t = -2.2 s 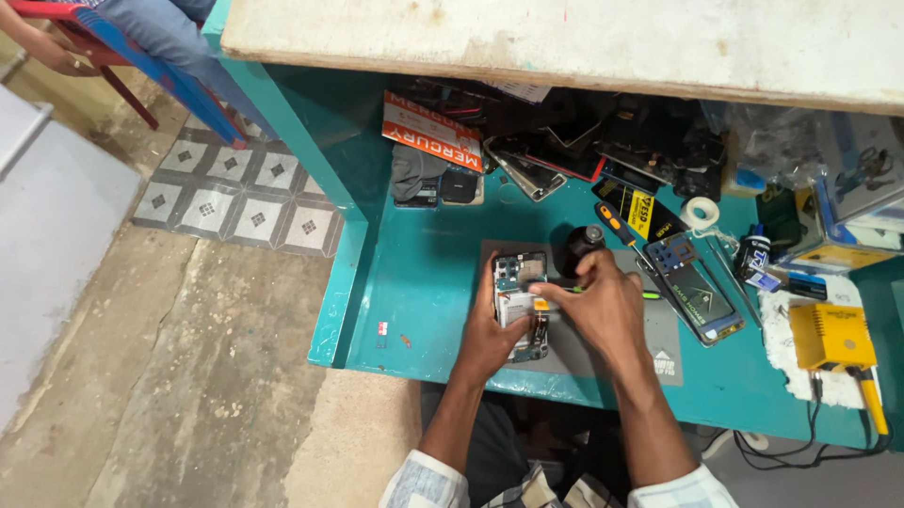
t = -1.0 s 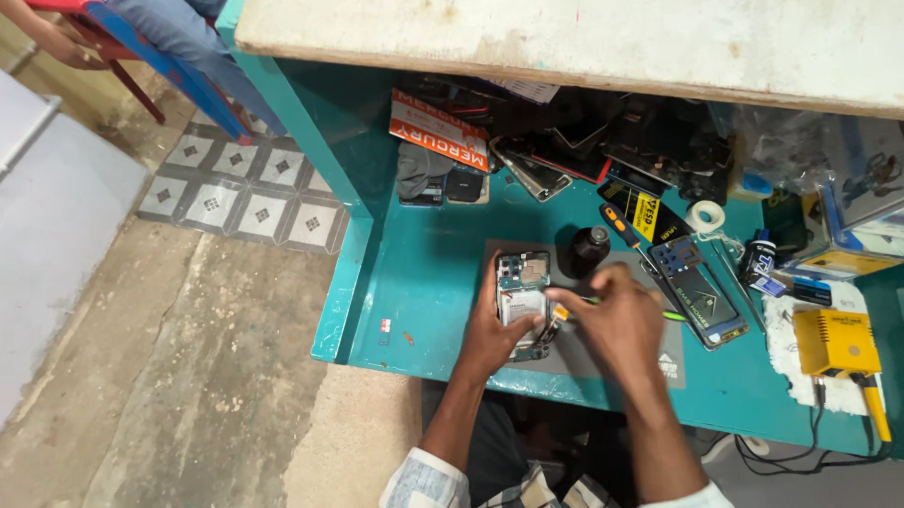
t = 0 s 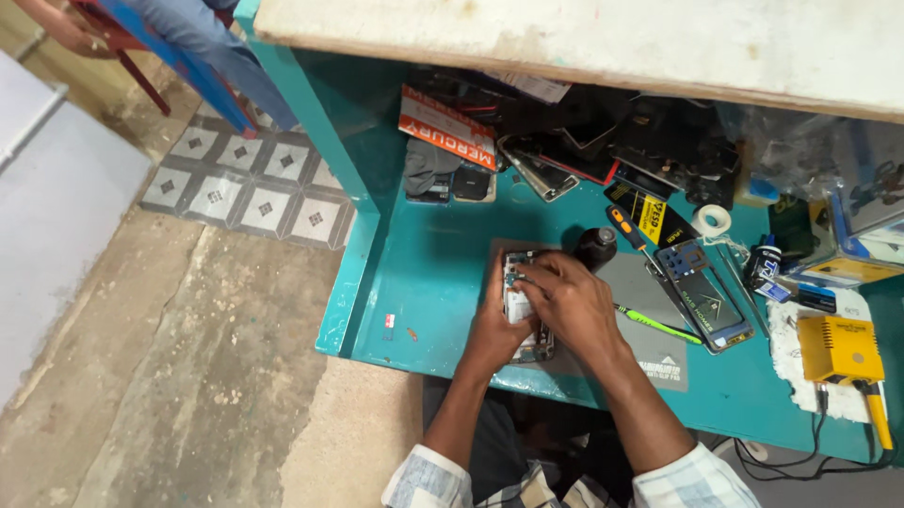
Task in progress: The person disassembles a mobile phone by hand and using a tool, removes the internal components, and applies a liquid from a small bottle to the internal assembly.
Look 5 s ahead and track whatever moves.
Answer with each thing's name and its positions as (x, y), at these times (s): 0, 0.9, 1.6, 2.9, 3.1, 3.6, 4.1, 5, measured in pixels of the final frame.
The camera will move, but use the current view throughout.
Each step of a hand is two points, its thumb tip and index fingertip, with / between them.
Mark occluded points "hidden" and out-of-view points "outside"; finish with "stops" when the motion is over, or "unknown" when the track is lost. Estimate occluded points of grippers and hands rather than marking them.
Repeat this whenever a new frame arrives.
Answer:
right hand: (522, 284)/(520, 266) (519, 289)/(516, 270) (518, 290)/(525, 277) (534, 296)/(537, 279) (528, 294)/(531, 280) (508, 285)/(519, 277) (514, 282)/(521, 276) (537, 292)/(543, 288)

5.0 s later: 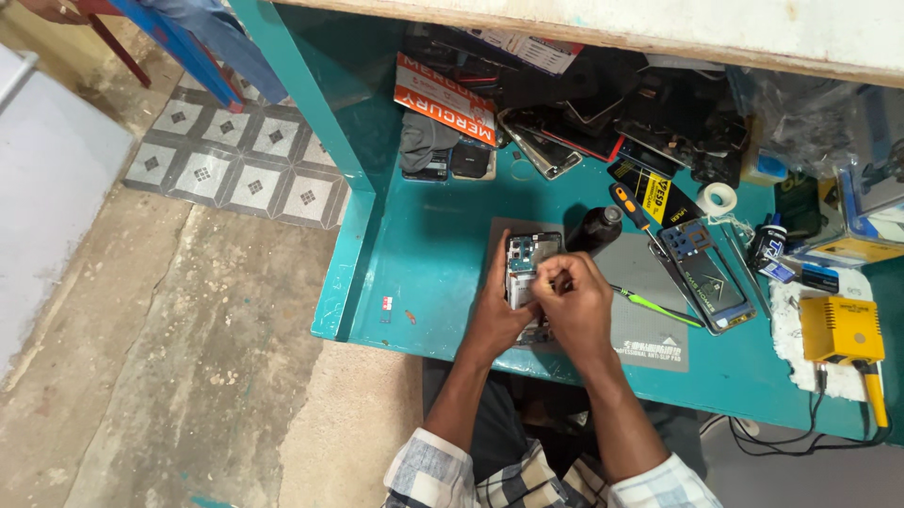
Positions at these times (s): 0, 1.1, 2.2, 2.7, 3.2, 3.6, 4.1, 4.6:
opened smartphone with exposed internals: (530, 288) (519, 269) (570, 265) (555, 261) (525, 288) stops
left hand: (547, 301)/(504, 226) (529, 280)/(484, 218) (493, 268)/(498, 257) (490, 268)/(493, 255) (491, 270)/(510, 260) (501, 277)/(516, 268) stops
right hand: (539, 270)/(545, 266) (549, 295)/(545, 285) (594, 305)/(602, 285) (582, 300)/(590, 283) (561, 310)/(554, 298) (559, 311)/(551, 301) stops

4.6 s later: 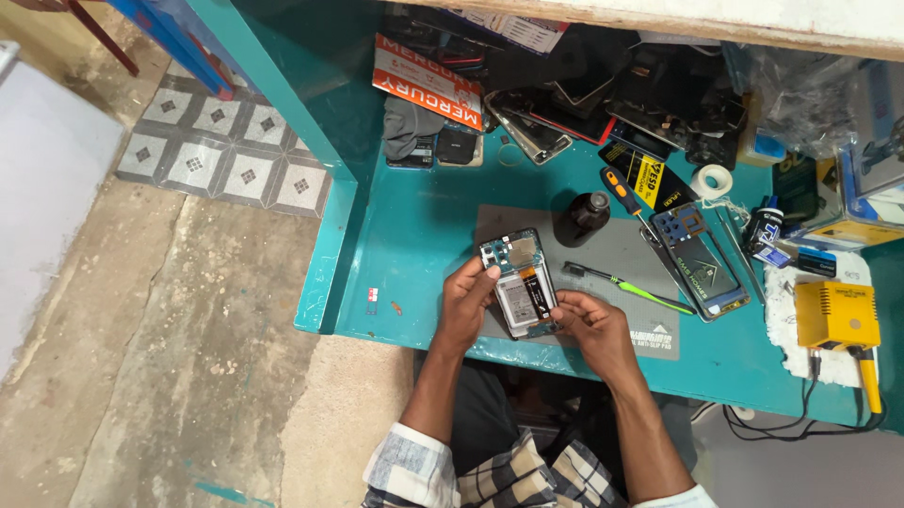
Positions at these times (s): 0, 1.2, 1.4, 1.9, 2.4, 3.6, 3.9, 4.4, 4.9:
opened smartphone with exposed internals: (521, 284) (520, 283) (520, 283) (528, 280) (534, 278) (542, 285) (553, 288) (622, 335) (649, 331)
left hand: (494, 269)/(510, 258) (498, 267)/(510, 263) (498, 267)/(510, 263) (504, 271)/(511, 257) (507, 271)/(511, 254) (504, 275)/(517, 266) (508, 292)/(520, 283) (580, 351)/(590, 338) (483, 294)/(483, 281)
right hand: (555, 310)/(550, 298) (556, 308)/(550, 296) (558, 307)/(553, 293) (573, 294)/(568, 279) (580, 290)/(572, 277) (598, 285)/(584, 272) (573, 343)/(586, 271) (630, 379)/(651, 313) (657, 371)/(681, 308)

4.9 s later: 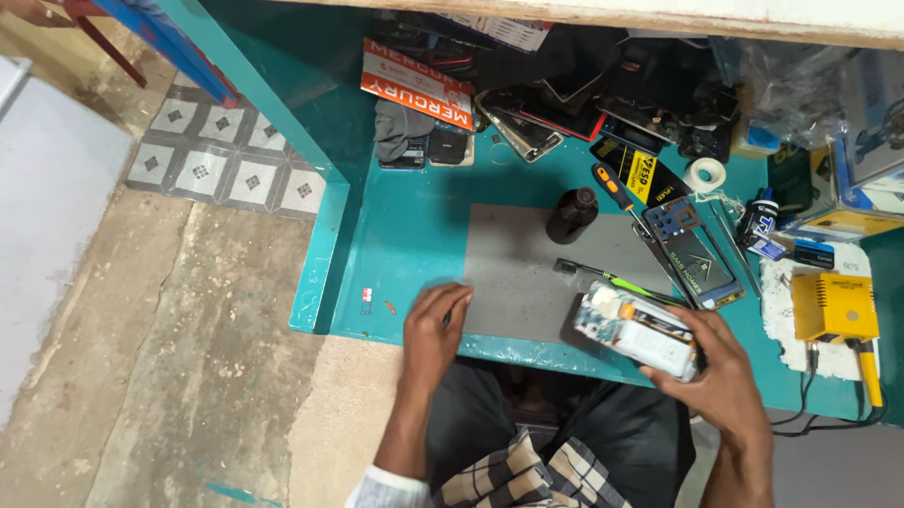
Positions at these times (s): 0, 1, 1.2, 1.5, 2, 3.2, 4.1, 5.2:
opened smartphone with exposed internals: (637, 332) (639, 307) (600, 327) (540, 340) (524, 291) (528, 285) stops
left hand: (469, 297)/(468, 284) (474, 249)/(474, 249) (475, 236)/(478, 236) (478, 227)/(478, 227) (472, 226)/(482, 221) (494, 303)/(486, 247) (539, 322)/(546, 275) (495, 304)/(500, 286)
right hand: (645, 371)/(669, 307) (636, 346)/(663, 289) (612, 364)/(630, 300) (563, 376)/(565, 309) (542, 327)/(547, 263) (544, 327)/(551, 259) (562, 331)/(585, 274) (585, 289)/(598, 255)

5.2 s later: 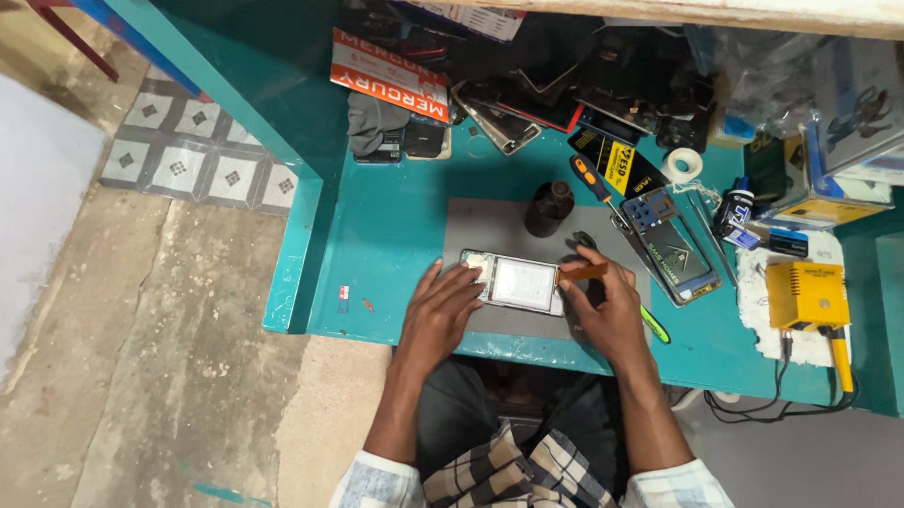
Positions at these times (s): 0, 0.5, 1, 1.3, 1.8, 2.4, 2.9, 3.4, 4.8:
opened smartphone with exposed internals: (514, 282) (512, 285) (513, 288) (514, 287) (517, 288) (484, 261) (481, 263) (485, 255) (500, 270)
left hand: (476, 303)/(481, 286) (492, 308)/(493, 302) (490, 303)/(492, 301) (488, 300)/(490, 298) (485, 301)/(491, 289) (472, 270)/(486, 244) (472, 264)/(475, 241) (494, 289)/(466, 238) (490, 292)/(480, 259)
right hand: (564, 287)/(577, 253) (562, 291)/(586, 250) (554, 294)/(564, 275) (529, 328)/(558, 255) (522, 327)/(562, 272) (487, 316)/(520, 262) (530, 312)/(523, 299) (534, 314)/(525, 292) (520, 321)/(542, 259)

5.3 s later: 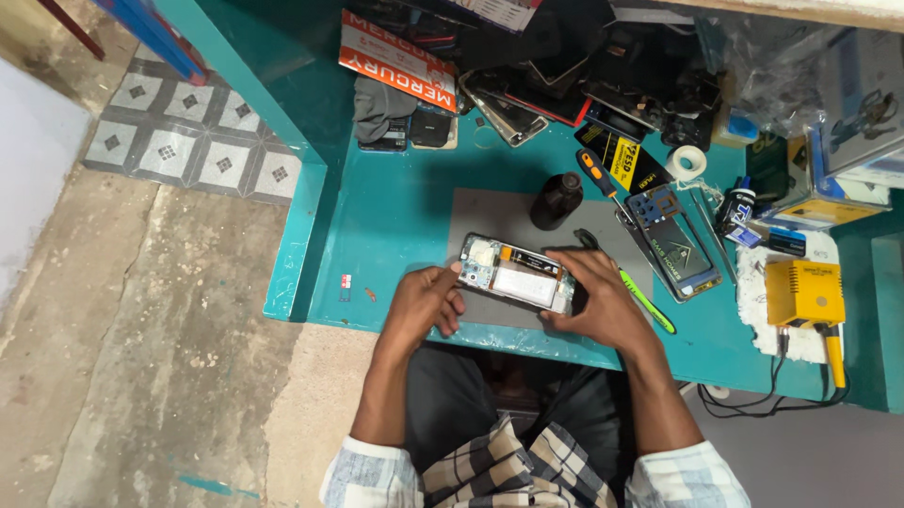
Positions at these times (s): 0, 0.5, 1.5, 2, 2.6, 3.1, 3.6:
left hand: (458, 263)/(461, 291) (481, 283)/(445, 294) (533, 291)/(534, 264) (534, 292)/(535, 267) (533, 292)/(535, 266) (517, 293)/(538, 273) (537, 303)/(547, 272)
right hand: (549, 320)/(549, 253) (550, 316)/(540, 245) (570, 274)/(554, 274) (577, 272)/(558, 275) (583, 269)/(565, 267) (560, 282)/(545, 275) (564, 284)/(545, 280)

